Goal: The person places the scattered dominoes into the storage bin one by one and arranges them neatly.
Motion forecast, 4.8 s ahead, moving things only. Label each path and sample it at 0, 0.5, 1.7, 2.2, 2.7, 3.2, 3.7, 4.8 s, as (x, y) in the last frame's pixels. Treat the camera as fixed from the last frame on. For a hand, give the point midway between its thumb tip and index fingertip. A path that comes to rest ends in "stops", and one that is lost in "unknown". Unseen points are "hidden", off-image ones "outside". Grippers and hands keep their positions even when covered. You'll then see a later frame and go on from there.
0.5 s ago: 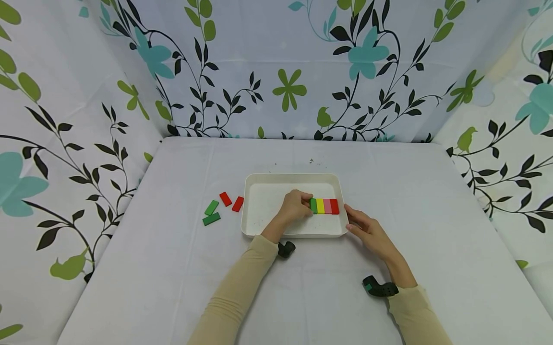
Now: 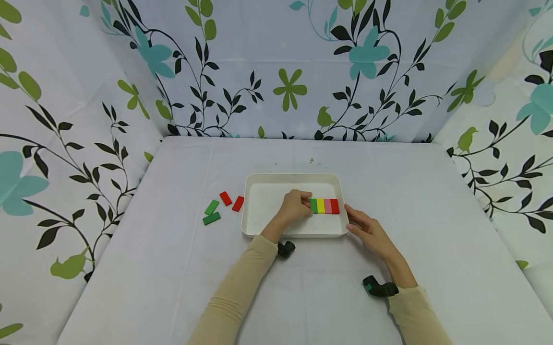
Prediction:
green domino: (212, 207) (212, 207) (212, 207) (212, 207) (212, 207) (213, 207) (212, 208) (232, 171)
left hand: (308, 204) (309, 203) (200, 187) (201, 203) (204, 205) (207, 206) (208, 207) (227, 172)

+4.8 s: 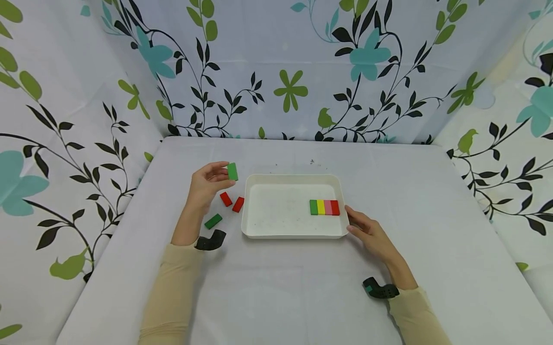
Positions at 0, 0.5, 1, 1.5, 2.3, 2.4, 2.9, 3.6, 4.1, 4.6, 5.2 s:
green domino: (232, 172) (282, 177) (300, 191) (304, 201) (306, 204) stops
left hand: (227, 173) (276, 177) (294, 191) (298, 201) (301, 205) (301, 205) (301, 205) (301, 201) (277, 174) (215, 182) (201, 215)

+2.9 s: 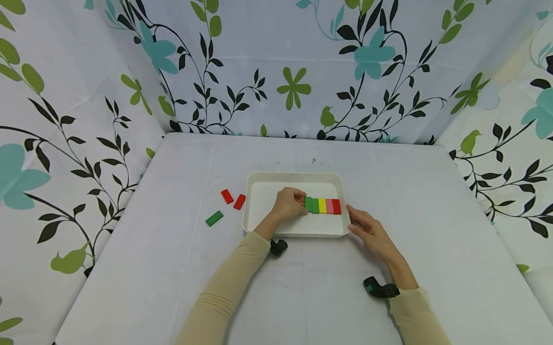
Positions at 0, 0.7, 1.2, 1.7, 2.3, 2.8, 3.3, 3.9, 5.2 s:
dark green domino: (214, 218) (214, 218) (214, 218) (214, 218) (214, 218) (214, 218) (216, 218) (218, 219) (226, 184)
left hand: (302, 204) (303, 199) (280, 172) (217, 179) (202, 212) (207, 214) (212, 217) (213, 218) (222, 185)

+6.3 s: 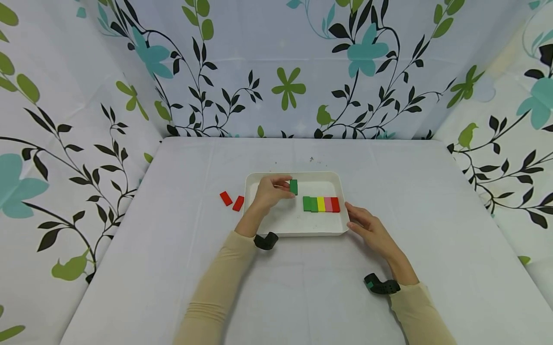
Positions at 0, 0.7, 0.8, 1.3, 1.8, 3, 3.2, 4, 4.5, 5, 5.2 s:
dark green domino: (294, 187) (298, 198) (298, 199) stops
left hand: (288, 187) (292, 198) (292, 200) (293, 201) (294, 202) (237, 167) (219, 171) (217, 193) (219, 198) stops

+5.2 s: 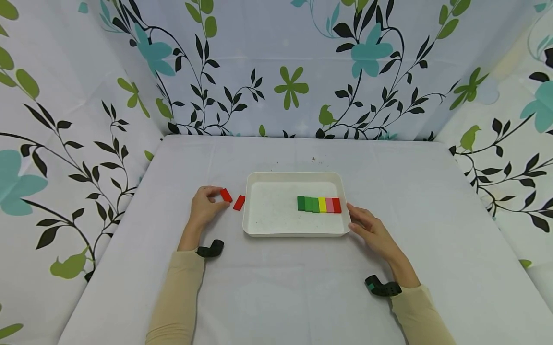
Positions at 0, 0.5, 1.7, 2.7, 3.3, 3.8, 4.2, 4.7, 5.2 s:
red domino: (226, 196) (219, 191) (273, 181) (292, 198) (294, 201) stops
left hand: (221, 196) (215, 192) (267, 180) (286, 198) (288, 201) (289, 201) (288, 202) (284, 192) (233, 170)

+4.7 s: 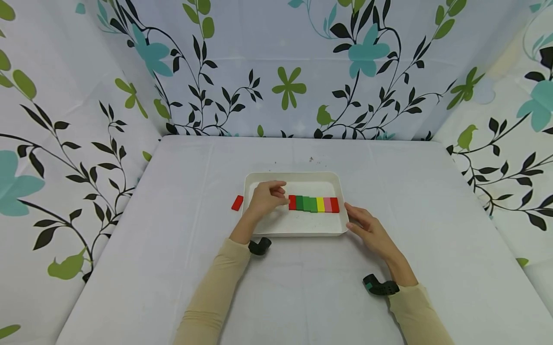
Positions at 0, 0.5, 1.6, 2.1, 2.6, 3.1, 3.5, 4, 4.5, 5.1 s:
red domino: (238, 203) (238, 203) (238, 203) (238, 204) (237, 201) (227, 191) (230, 178) (250, 176) (267, 184) (279, 195)
left hand: (282, 192) (230, 170) (234, 201) (235, 203) (234, 202) (223, 190) (226, 178) (246, 176) (263, 183) (273, 195)

